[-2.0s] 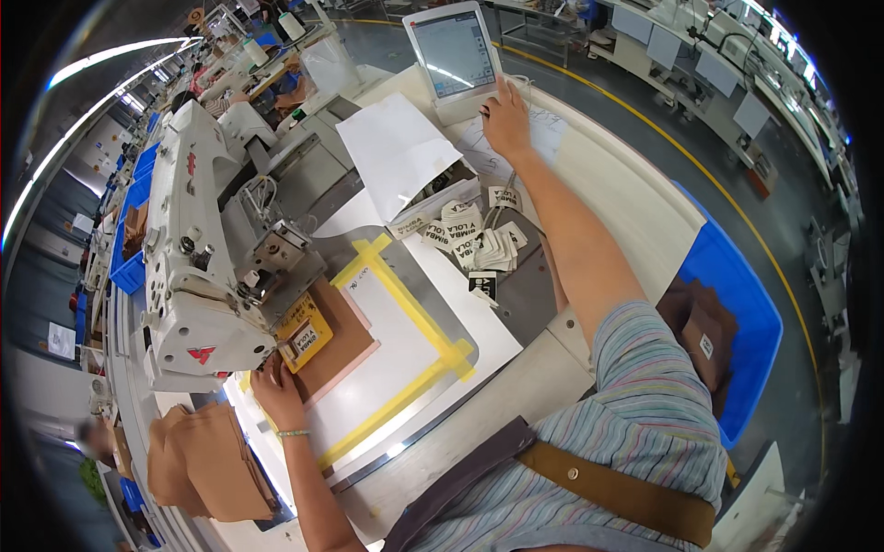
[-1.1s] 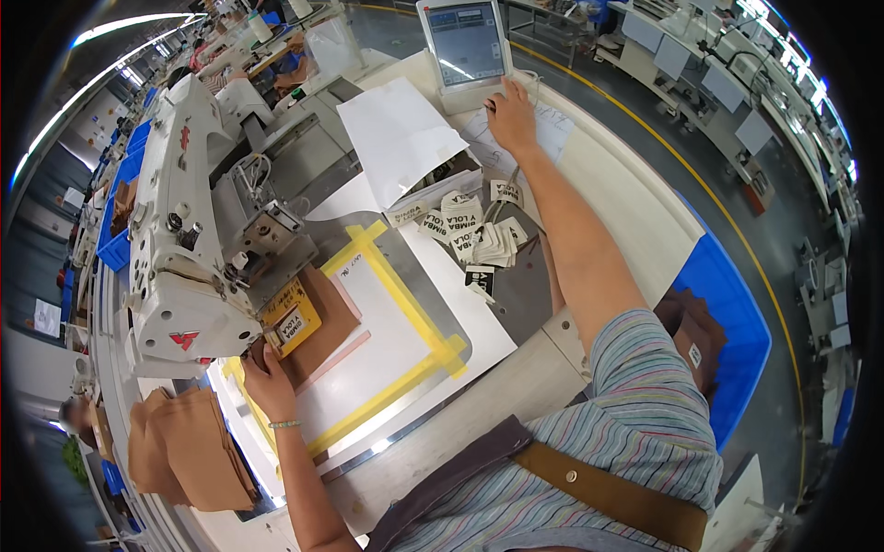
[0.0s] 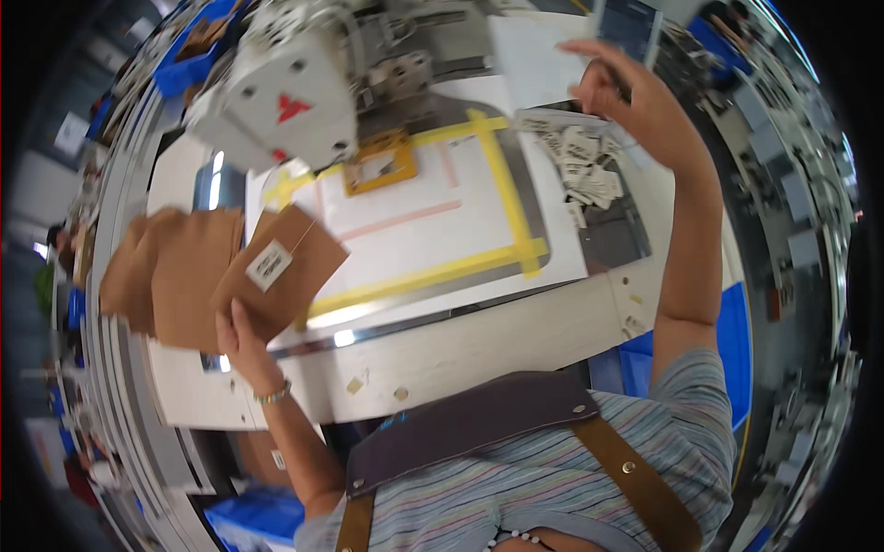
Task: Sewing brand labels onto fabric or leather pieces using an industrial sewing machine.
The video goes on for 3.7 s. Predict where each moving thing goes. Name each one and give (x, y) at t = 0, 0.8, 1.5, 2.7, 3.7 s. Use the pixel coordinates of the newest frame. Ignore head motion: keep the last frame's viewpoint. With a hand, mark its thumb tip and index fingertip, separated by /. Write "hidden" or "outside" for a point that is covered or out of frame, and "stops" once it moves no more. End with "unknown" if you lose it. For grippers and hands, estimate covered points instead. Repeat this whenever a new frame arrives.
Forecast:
brown fabric piece with sewn label: (279, 272) (279, 284) (226, 457) (253, 450) (253, 450)
black thread snips: (617, 83) (348, 211) hidden (787, 125) (543, 186)
left hand: (234, 303)/(233, 289) (241, 305)/(238, 286) (247, 478)/(235, 476) (345, 338)/(348, 306) (195, 247)/(178, 241)
right hand: (585, 80)/(556, 57) (349, 217)/(360, 211) (493, 153)/(476, 135) (774, 90)/(739, 71) (523, 197)/(528, 185)

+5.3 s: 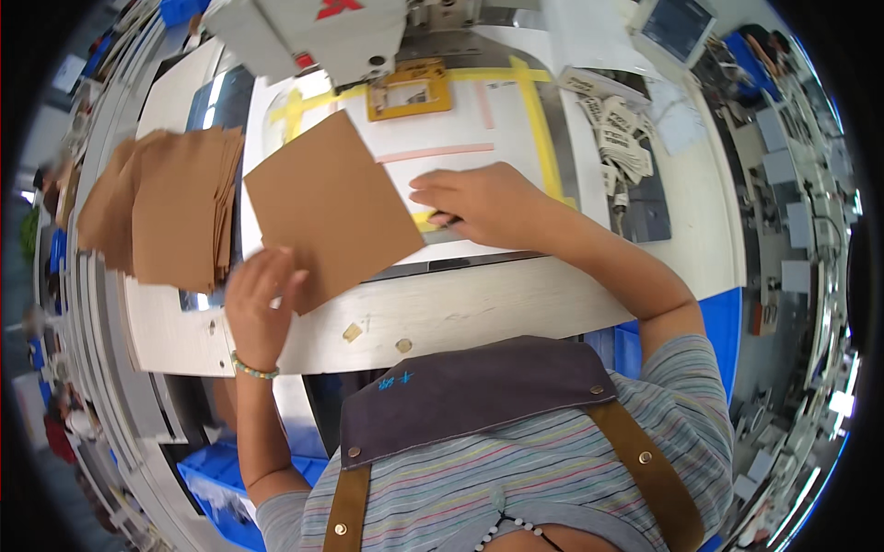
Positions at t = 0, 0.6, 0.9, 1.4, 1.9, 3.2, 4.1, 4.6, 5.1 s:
brown fabric piece: (331, 210) (326, 211) (311, 179) (399, 112) (404, 120) (404, 122) (395, 121) (396, 121) (403, 119)
black thread snips: (446, 219) (422, 284) (391, 215) (456, 148) (502, 186) (501, 191) (484, 180) (484, 184) (726, 112)
left hand: (287, 273)/(276, 246) (305, 300)/(304, 283) (297, 269)/(298, 255) (332, 156)/(340, 140) (344, 193)/(348, 156) (338, 203)/(341, 163) (347, 376)/(338, 359) (378, 440)/(372, 447) (373, 509)/(363, 531)
right hand: (439, 218)/(416, 196) (423, 260)/(400, 247) (407, 197)/(403, 195) (473, 139)/(464, 134) (505, 174)/(482, 147) (493, 179)/(482, 157) (481, 169)/(468, 143) (482, 173)/(465, 151) (698, 85)/(679, 67)

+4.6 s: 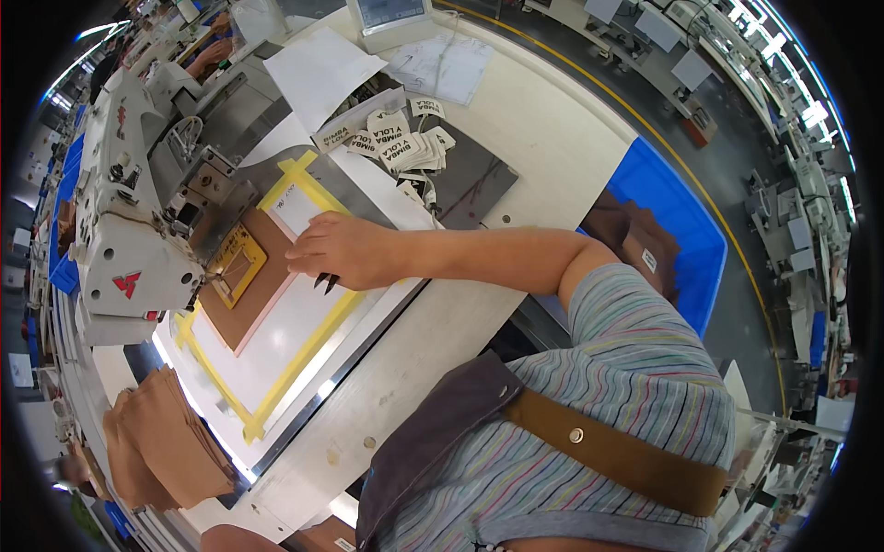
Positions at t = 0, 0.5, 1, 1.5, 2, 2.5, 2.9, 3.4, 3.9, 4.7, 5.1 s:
white Bimba y Lola label: hidden hidden hidden hidden (343, 121) (286, 306) (295, 276) (290, 278) (280, 287) (240, 265) (239, 263)
black thread snips: (327, 280) (431, 35) (392, 87) (368, 122) (363, 119) (320, 305) (315, 237) (312, 236) (289, 241) (238, 229) (238, 234)
left hand: (345, 527)/(331, 535) outside (321, 458)/(326, 466) (299, 365)/(296, 344) (379, 336)/(366, 316) (267, 305)/(289, 291) (269, 304)/(280, 292) (285, 298)/(289, 298) (260, 311)/(265, 299) (258, 308)/(238, 286) (258, 299)/(238, 277)
right hand: (319, 274)/(294, 270) (380, 49)/(365, 48) (386, 103)/(390, 93) (366, 138)/(364, 117) (358, 125)/(354, 113) (299, 302)/(285, 310) (305, 266)/(304, 254) (307, 265)/(302, 258) (282, 269)/(286, 266) (241, 244)/(244, 237) (239, 246)/(240, 233)

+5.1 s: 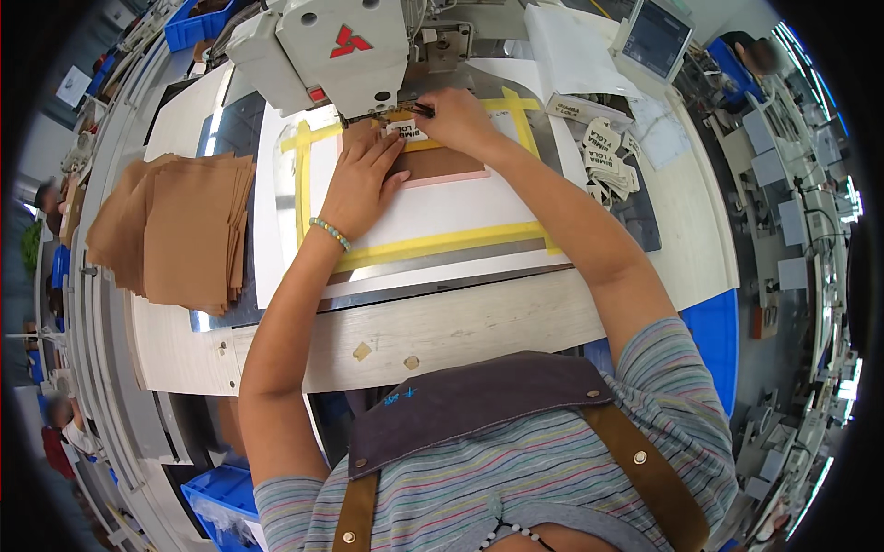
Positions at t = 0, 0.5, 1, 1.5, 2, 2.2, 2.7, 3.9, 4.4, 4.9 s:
white Bimba y Lola label: (405, 131) (406, 133) (400, 133) (400, 136) (404, 134) (401, 134) (401, 117) hidden (371, 141) (379, 137)
black thread snips: (420, 109) (437, 150) (425, 153) (425, 157) (430, 155) (427, 154) (423, 133) hidden (428, 153) (484, 165)
left hand: (400, 172)/(399, 140) (389, 164)/(392, 140) (374, 163)/(371, 145) (364, 172)/(362, 146) (366, 178)/(363, 149) (363, 178)/(361, 150) (350, 178)/(346, 153) (410, 136)/(405, 124) (367, 155)/(369, 139) (375, 165)/(381, 138)
right hand: (414, 119)/(419, 110) (445, 141)/(417, 135) (434, 146)/(399, 141) (434, 148)/(395, 143) (441, 148)/(400, 142) (435, 148)/(401, 143) (435, 128)/(397, 124) (450, 136)/(398, 127) (439, 149)/(399, 131) (479, 162)/(448, 145)

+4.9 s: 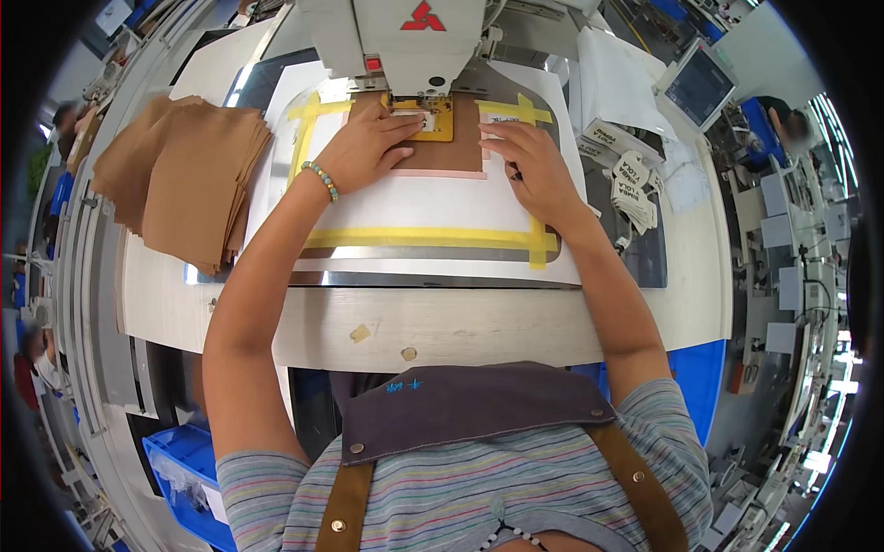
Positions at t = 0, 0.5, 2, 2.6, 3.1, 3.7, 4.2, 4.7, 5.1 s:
brown fabric piece: (425, 141) (425, 141) (425, 141) (441, 134) (412, 147) (411, 168) (321, 204) (182, 276) (208, 392)
white Bimba y Lola label: (421, 121) (421, 121) (449, 122) (448, 118) (441, 137) (443, 179) (332, 188) (163, 276) (213, 399)
black thread snips: (515, 172) (515, 171) (518, 137) (498, 133) (482, 151) (464, 145) (399, 146) (527, 141) (646, 190)
left hand: (407, 150)/(419, 124) (404, 151)/(415, 128) (381, 138)/(368, 112) (389, 126)/(373, 118) (379, 163)/(367, 164) (423, 218)/(426, 209) (275, 228)/(274, 217) (152, 319)/(133, 303) (212, 412)/(194, 408)
right hand: (510, 169)/(485, 145) (512, 157)/(490, 146) (514, 130)/(495, 116) (499, 139)/(479, 111) (469, 163)/(467, 142) (476, 156)/(451, 130) (399, 154)/(402, 140) (510, 107)/(473, 97) (650, 160)/(618, 149)

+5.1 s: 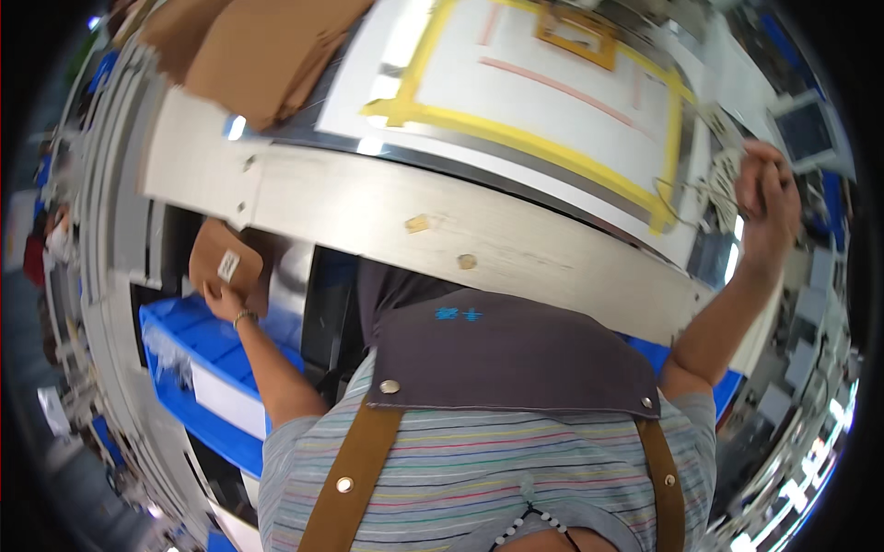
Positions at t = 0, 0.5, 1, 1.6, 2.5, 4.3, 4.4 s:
brown fabric piece: (225, 259) (258, 256) (283, 254) hidden hidden hidden hidden
brown fabric piece: hidden hidden (289, 28) (289, 28) (294, 5) (431, 13) (438, 15)
white Bimba y Lola label: (228, 266) (268, 256) hidden hidden hidden hidden hidden
black thread snips: (760, 193) (813, 259) (617, 118) (623, 123) (621, 120) (601, 111) (598, 108)
stack of brown fabric pieces: (262, 52) (262, 52) (262, 52) (268, 23) (262, 7) (275, 0) (275, 0)
left hand: (224, 280)/(206, 274) (227, 266)/(214, 279) (322, 62)/(320, 41) (308, 77)/(303, 43) (335, 27)/(331, 4) (492, 34)/(495, 31) (501, 45)/(505, 43)
right hand: (773, 167)/(746, 141) (820, 219)/(806, 179) (609, 117)/(608, 103) (607, 118)/(607, 103) (606, 118)/(607, 103) (595, 116)/(590, 101) (592, 114)/(586, 99)

